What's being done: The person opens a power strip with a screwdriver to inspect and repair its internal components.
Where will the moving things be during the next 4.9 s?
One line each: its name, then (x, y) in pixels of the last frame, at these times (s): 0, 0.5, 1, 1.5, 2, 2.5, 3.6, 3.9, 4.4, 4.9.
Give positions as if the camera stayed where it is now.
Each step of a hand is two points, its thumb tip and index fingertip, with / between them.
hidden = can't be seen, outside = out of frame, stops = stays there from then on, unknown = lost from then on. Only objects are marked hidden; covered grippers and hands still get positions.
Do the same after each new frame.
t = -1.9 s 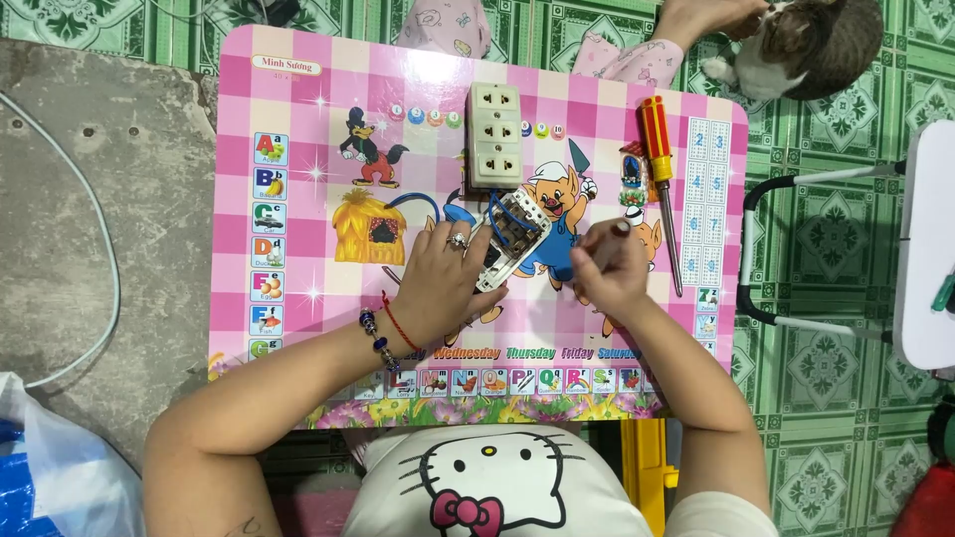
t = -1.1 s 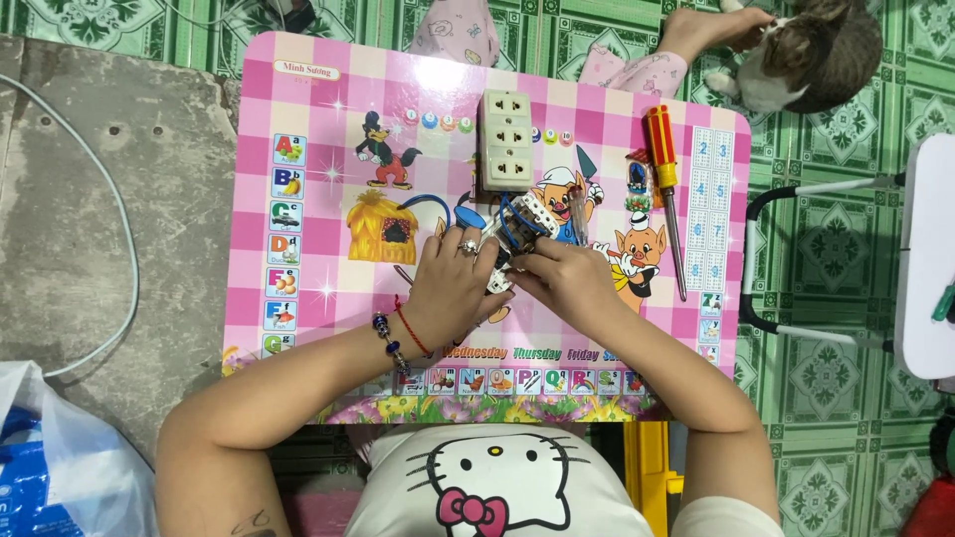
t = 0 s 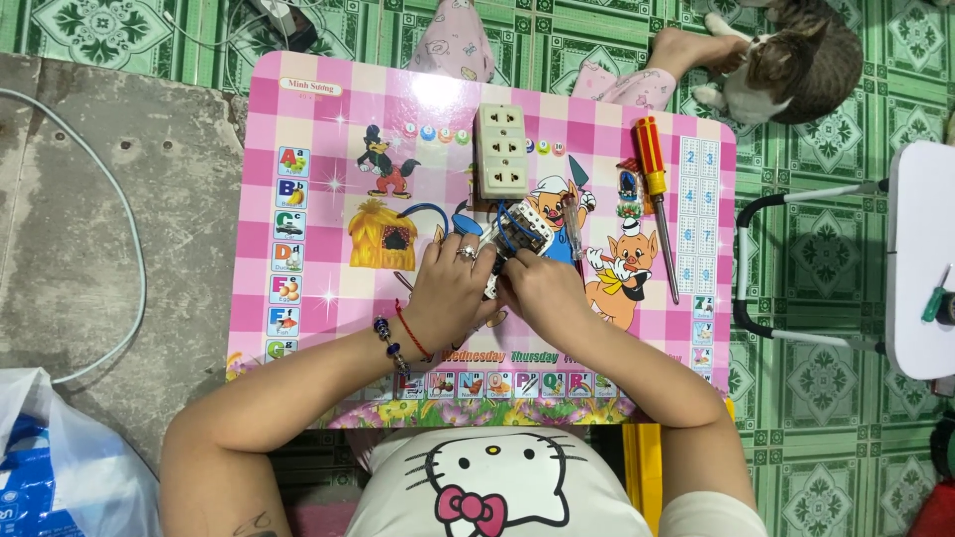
opened white power strip base: (518, 242) (515, 244) (517, 243) (511, 249) (511, 253) (502, 258) (495, 267) (492, 268) (498, 263) (497, 261)
short blue wire: (431, 207) (431, 207) (431, 207) (431, 207) (431, 207) (435, 215) (487, 247) (477, 236) (485, 269) (497, 259)
left hand: (500, 298)/(489, 249) (497, 295)/(487, 250) (501, 295)/(489, 250) (504, 299)/(490, 251) (515, 299)/(484, 240) (421, 209)/(414, 210) (485, 246)/(497, 227) (482, 229)/(493, 230) (491, 252)/(497, 251) (491, 254)/(493, 246)
right hand: (509, 284)/(512, 279) (505, 284)/(513, 280) (508, 284)/(513, 279) (537, 250)/(537, 244) (545, 201)/(548, 200) (518, 241)/(523, 244) (498, 247)/(491, 243) (494, 242)/(494, 238) (519, 233)/(510, 243) (497, 261)/(507, 261)

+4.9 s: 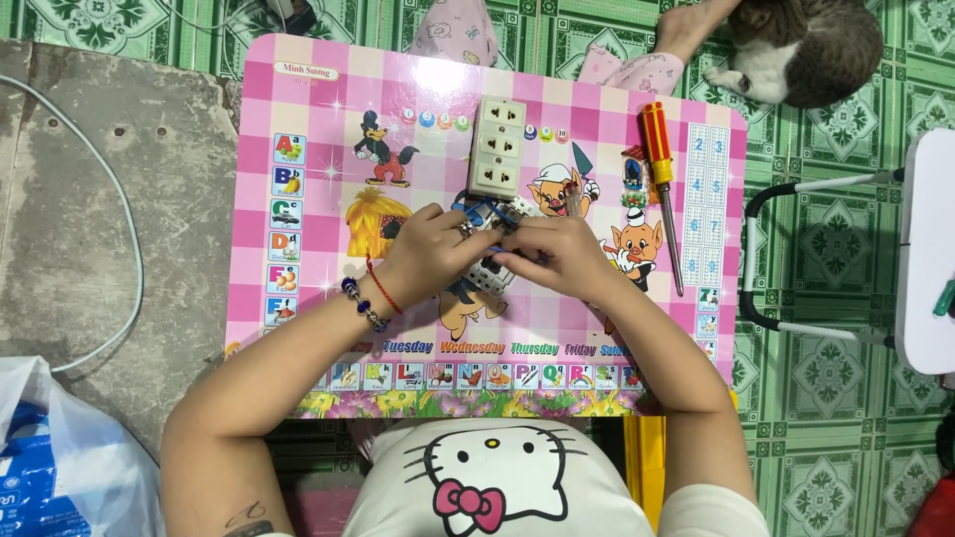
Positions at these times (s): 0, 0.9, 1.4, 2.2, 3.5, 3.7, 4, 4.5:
short blue wire: (497, 251) (505, 250) (509, 239) (519, 244) (514, 242) (514, 242) (517, 239) (532, 296)
left hand: (491, 246)/(492, 237) (502, 255)/(501, 240) (497, 252)/(496, 247) (503, 259)/(504, 251) (495, 255)/(491, 248) (498, 255)/(492, 249) (493, 239)/(487, 238) (484, 241)/(489, 208)
right hand: (497, 253)/(507, 254) (521, 250)/(522, 246) (523, 238)/(522, 240) (525, 242)/(524, 247) (535, 238)/(530, 243) (541, 243)/(539, 248) (551, 240)/(536, 239) (549, 282)/(544, 279)

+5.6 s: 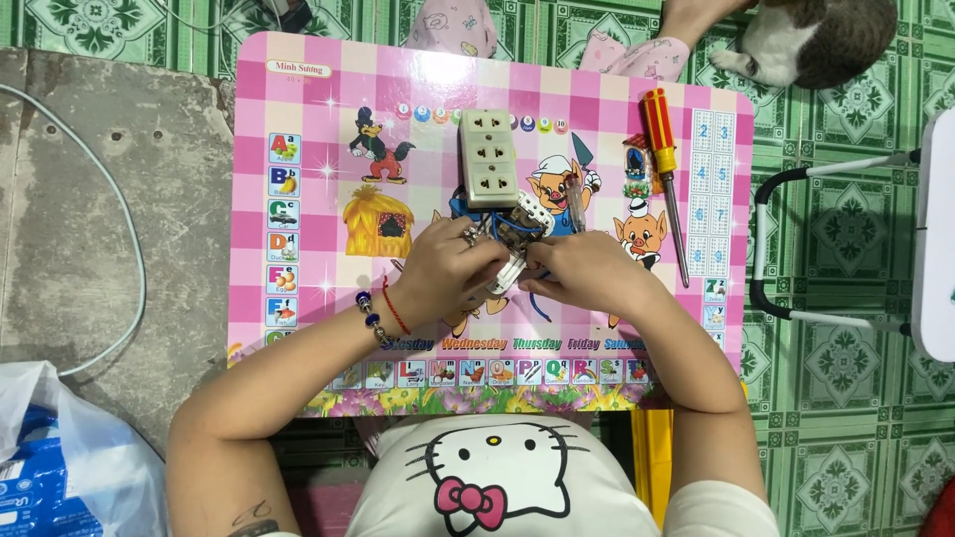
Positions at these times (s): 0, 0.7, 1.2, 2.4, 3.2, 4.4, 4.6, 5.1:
short blue wire: (533, 300) (533, 294) (522, 287) (507, 230) (509, 242) stops
left hand: (502, 263)/(499, 258) (496, 253)/(502, 237) (491, 245)/(495, 233) (464, 237)/(474, 232) (455, 240)/(462, 229) (491, 253)/(483, 250) stops
right hand: (527, 284)/(537, 272) (548, 279)/(536, 266) (538, 276)/(537, 266) (529, 237)/(521, 233) stops

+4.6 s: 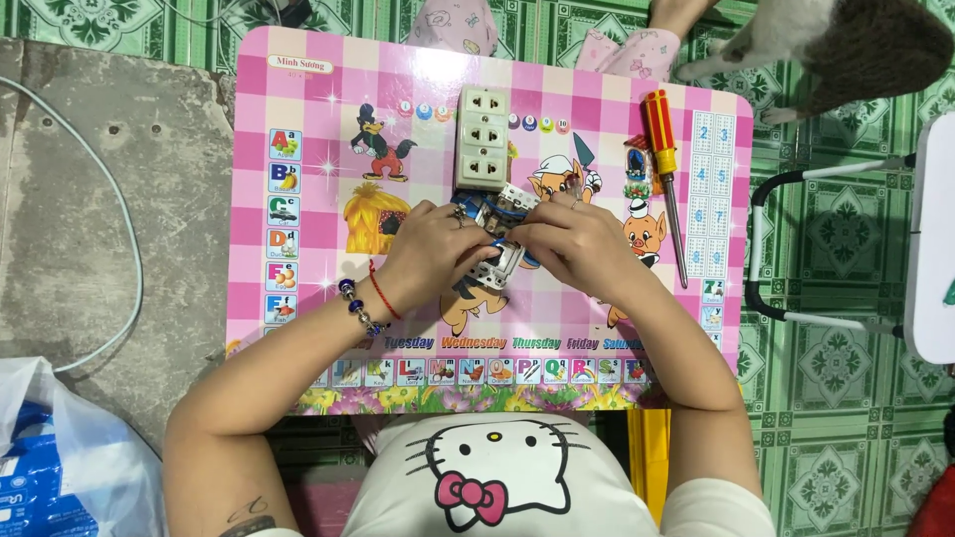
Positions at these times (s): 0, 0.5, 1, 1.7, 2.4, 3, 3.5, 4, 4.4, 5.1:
opened white power strip base: (498, 239) (499, 239) (500, 239) (501, 235) (510, 248) (511, 250) (507, 249) (509, 244) (508, 239) (517, 245)
short blue wire: (506, 245) (507, 243) (508, 243) (518, 237) (521, 231) (525, 234) (519, 233) (521, 228) stops
left hand: (494, 251)/(486, 247) (487, 251)/(485, 248) (486, 253)/(481, 249) (473, 278)/(501, 236) (494, 285)/(488, 278) (507, 295)/(496, 264) (498, 293)/(489, 256) (497, 280)/(487, 257) (496, 265)/(486, 252) (520, 286)/(497, 256)
right hand: (524, 231)/(518, 240) (529, 231)/(523, 238) (529, 231)/(527, 238) (561, 213)/(557, 203) (604, 195)/(599, 185) (598, 190)/(595, 186) (607, 181)/(607, 186) (622, 180)/(618, 186) (627, 180)/(620, 187) (619, 186)/(615, 189)

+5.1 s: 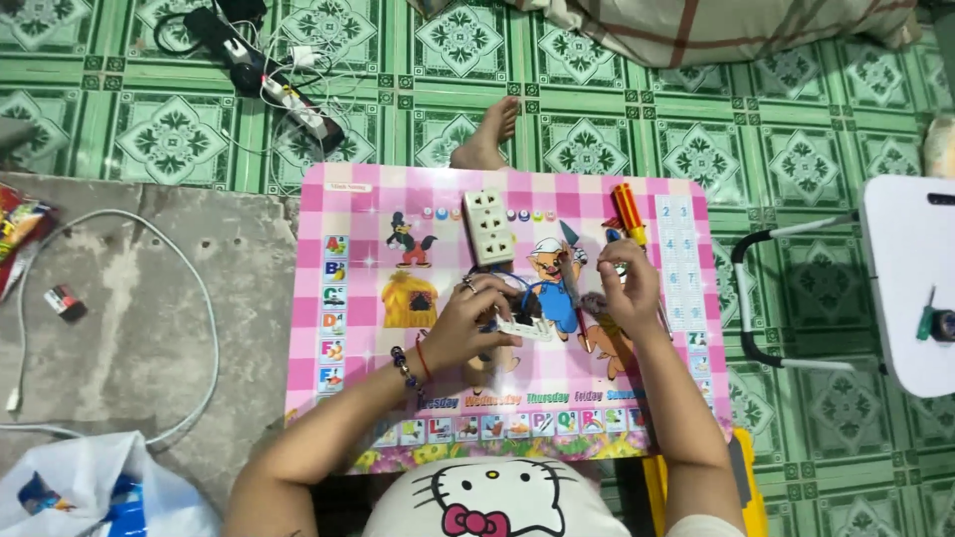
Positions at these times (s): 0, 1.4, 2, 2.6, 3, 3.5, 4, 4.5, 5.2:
opened white power strip base: (521, 310) (522, 345) (519, 340) (521, 339) (524, 338) (525, 344) stops
clear tester screwdriver with red cap: (570, 280) (570, 280) (570, 280) (570, 280) (570, 280) (576, 283) (640, 313) (593, 361) (579, 359)
short blue wire: (528, 292) hidden hidden hidden hidden (522, 333) stops
left hand: (524, 344)/(504, 319) (533, 381)/(530, 314) (532, 377)/(526, 314) (529, 373)/(525, 317) (511, 350)/(522, 312) (514, 357)/(526, 322) stops
right hand: (603, 261)/(600, 264) (531, 342)/(528, 341) (527, 343)/(525, 343) (524, 342)/(521, 337) (528, 335)/(522, 333) (572, 291)/(587, 289) (633, 327)/(643, 312) (580, 384)/(575, 373) (558, 376)/(555, 370)

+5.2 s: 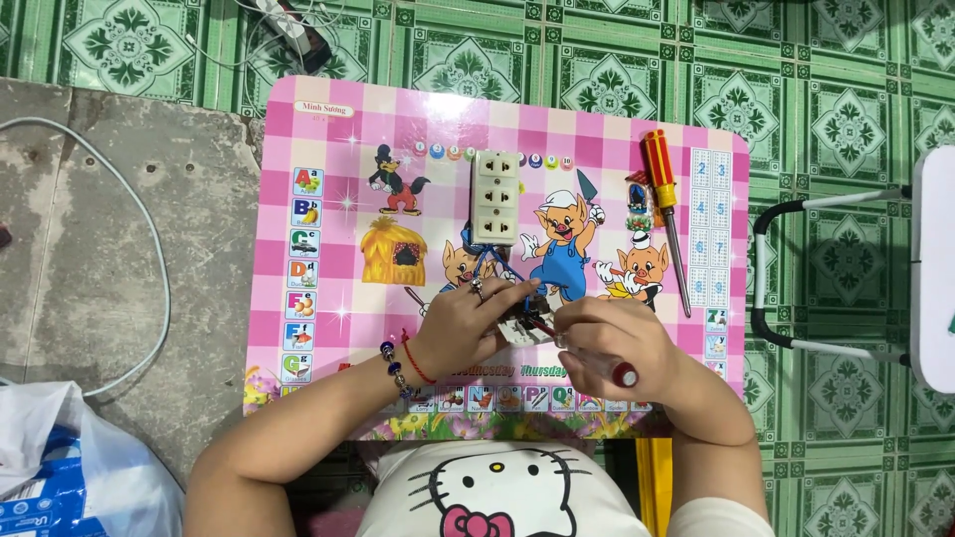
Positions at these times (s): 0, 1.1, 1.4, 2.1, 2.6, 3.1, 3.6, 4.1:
clear tester screwdriver with red cap: (594, 358) (597, 364) (599, 368) (589, 353) (584, 342) (567, 364) stops
right hand: (563, 354)/(560, 347) (564, 359)/(565, 353) (566, 361)/(567, 355) (556, 345)/(566, 317) (544, 341)/(580, 351) (527, 361)/(568, 410) (551, 371)/(554, 399) (562, 379)/(550, 352)

